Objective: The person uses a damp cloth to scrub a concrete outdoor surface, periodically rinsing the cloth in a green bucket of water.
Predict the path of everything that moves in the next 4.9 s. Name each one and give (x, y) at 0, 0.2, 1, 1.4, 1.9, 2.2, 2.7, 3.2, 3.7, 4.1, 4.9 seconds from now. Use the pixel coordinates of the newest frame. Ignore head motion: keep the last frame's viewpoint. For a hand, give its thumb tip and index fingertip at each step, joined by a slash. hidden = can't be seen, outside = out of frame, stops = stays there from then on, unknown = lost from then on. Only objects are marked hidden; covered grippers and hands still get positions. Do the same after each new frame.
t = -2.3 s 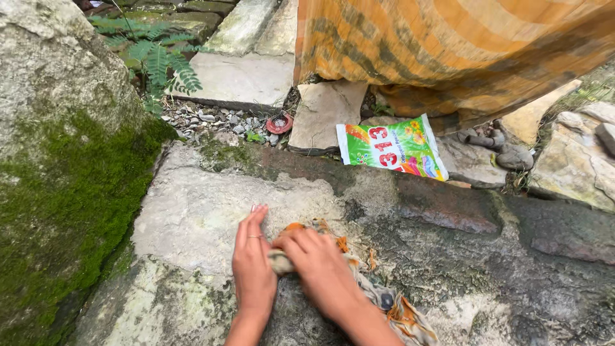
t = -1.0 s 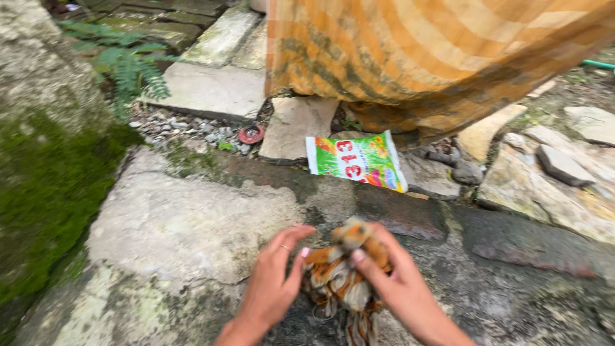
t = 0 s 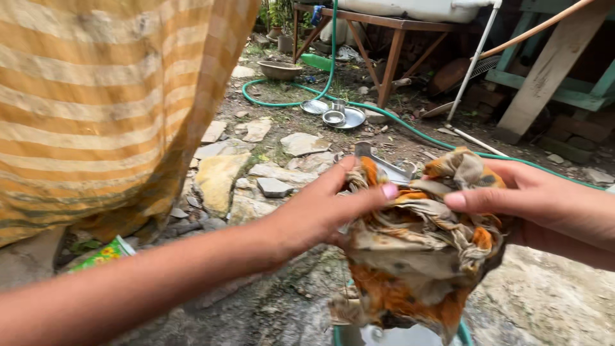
orange and grey patterned cloth: (421, 240) (445, 283) (428, 319) (439, 300) (421, 299) (413, 303) (433, 289) (428, 296) (463, 269) (446, 286) (421, 275)
left hand: (380, 200)/(375, 186) (413, 265)/(417, 234) (399, 327)/(401, 305) (401, 340)/(391, 279) (405, 331)/(392, 306) (409, 339)/(393, 323) (406, 332)/(390, 301) (432, 344)/(397, 279) (476, 326)/(458, 303) (418, 278)/(390, 258) (427, 277)/(396, 258)
right hand: (448, 204)/(433, 192) (461, 257)/(446, 235) (431, 329)/(418, 297) (444, 293)/(425, 278) (425, 323)/(405, 270) (436, 315)/(412, 290) (433, 283)/(404, 268) (425, 304)/(408, 282) (471, 229)/(443, 233) (484, 259)/(460, 267) (433, 303)/(415, 276)

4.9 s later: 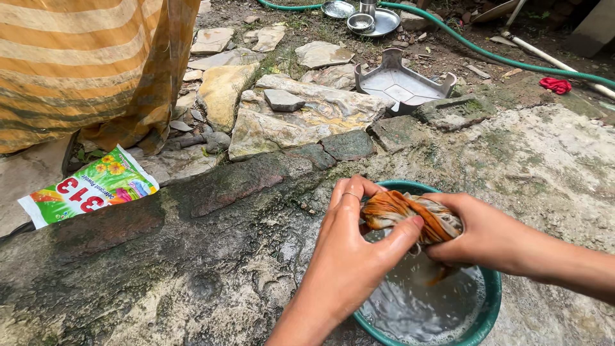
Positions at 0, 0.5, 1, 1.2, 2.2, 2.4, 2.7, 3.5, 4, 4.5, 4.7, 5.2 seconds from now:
orange and grey patterned cloth: (411, 219) (423, 228) (417, 217) (424, 216) (444, 219) (435, 224) (435, 222) (391, 209) outside outside outside outside
left hand: (416, 223)/(379, 197) (459, 277)/(405, 193) (457, 247)/(419, 195) (456, 246)/(422, 197) (461, 245)/(459, 232) (457, 249)/(454, 240) (446, 254)/(447, 257) (359, 243)/(349, 181) outside outside outside outside
right hand: (423, 253)/(406, 218) (429, 257)/(403, 206) (417, 238)/(403, 177) (425, 237)/(406, 180) (418, 251)/(405, 192) (405, 228)/(411, 222) (407, 215)/(411, 217) (402, 249)/(384, 186) outside outside outside outside

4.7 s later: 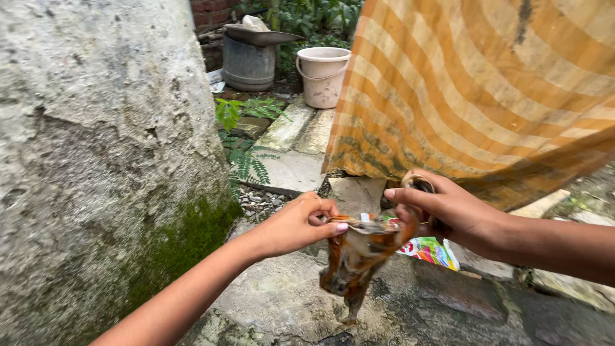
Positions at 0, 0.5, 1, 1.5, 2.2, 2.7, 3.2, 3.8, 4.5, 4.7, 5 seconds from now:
orange and grey patterned cloth: (365, 250) (337, 244) (352, 233) (338, 253) (265, 220) (357, 249) (279, 210) (363, 250) (277, 210) (341, 235) (429, 270)
left hand: (342, 228)/(333, 226) (311, 245)/(312, 222) (280, 225)/(281, 224) (294, 284)/(270, 251) (265, 255)/(248, 239) (265, 257)/(247, 241) (263, 256)/(246, 239) (262, 259)/(244, 243) (264, 254)/(248, 236) (266, 258)/(248, 241) (291, 265)/(273, 248)
right hand: (393, 195)/(398, 199) (386, 231)/(387, 223) (393, 197)/(395, 206) (355, 279)/(346, 232) (271, 215)/(263, 209) (368, 254)/(356, 234) (277, 213)/(278, 207) (364, 262)/(352, 242) (277, 218)/(267, 208) (354, 242)/(337, 228) (430, 262)/(420, 247)

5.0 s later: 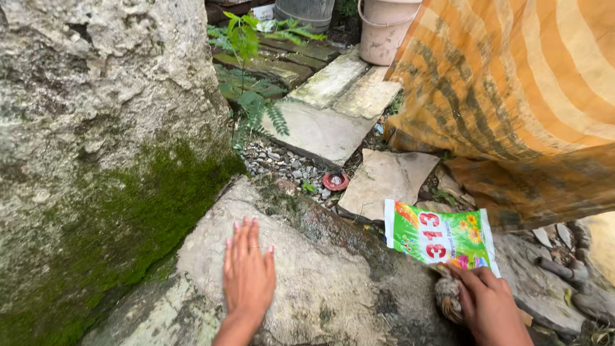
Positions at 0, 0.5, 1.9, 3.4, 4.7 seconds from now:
orange and grey patterned cloth: (450, 293) (274, 186) (221, 206) (231, 224) (249, 270)
left hand: (269, 245)/(251, 219) (267, 246)/(248, 218) (246, 237)/(225, 217) (198, 261)/(183, 236) (192, 263)/(176, 239)
right hand: (454, 284)/(446, 261) (273, 190)/(277, 178) (220, 217)/(216, 203) (245, 247)/(227, 227) (248, 305)/(239, 281)

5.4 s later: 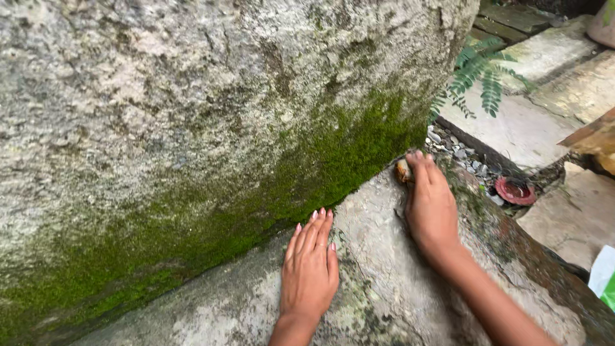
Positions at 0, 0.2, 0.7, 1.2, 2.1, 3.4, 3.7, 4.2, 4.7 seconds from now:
orange and grey patterned cloth: (406, 171) (406, 236) (350, 232) (371, 217) (398, 193) (391, 264) (391, 263) (401, 283) (370, 260)
left hand: (330, 246)/(325, 213) (328, 247)/(324, 213) (323, 253)/(316, 221) (322, 246)/(311, 210) (330, 252)/(321, 219) (317, 257)/(317, 234) (321, 256)/(321, 233) (309, 275)/(304, 243) (312, 273)/(308, 242)
right hand: (421, 184)/(417, 153) (382, 215)/(376, 192) (367, 243)/(348, 231) (362, 229)/(362, 205) (412, 208)/(398, 197) (381, 255)/(383, 240) (368, 268)/(383, 241) (400, 315)/(403, 298) (377, 280)/(368, 258)

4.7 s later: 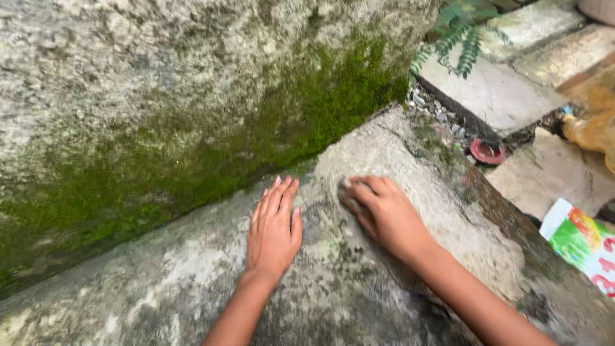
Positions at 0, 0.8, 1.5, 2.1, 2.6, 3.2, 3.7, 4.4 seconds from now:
orange and grey patterned cloth: (352, 195) (321, 158) (339, 214) (341, 252) (314, 206) (419, 274) (356, 255) (358, 263)
left hand: (295, 210)/(292, 181) (294, 209)/(289, 180) (257, 224)/(254, 192) (243, 234)/(245, 203) (232, 238)/(228, 207) (229, 241)/(225, 207) (291, 259)/(287, 210) (271, 291)/(300, 221)
right hand: (358, 213)/(350, 193) (316, 164)/(313, 150) (343, 227)/(328, 215) (340, 286)/(310, 269) (316, 208)/(313, 197) (426, 294)/(407, 264) (332, 251)/(326, 232) (428, 139)/(335, 168)

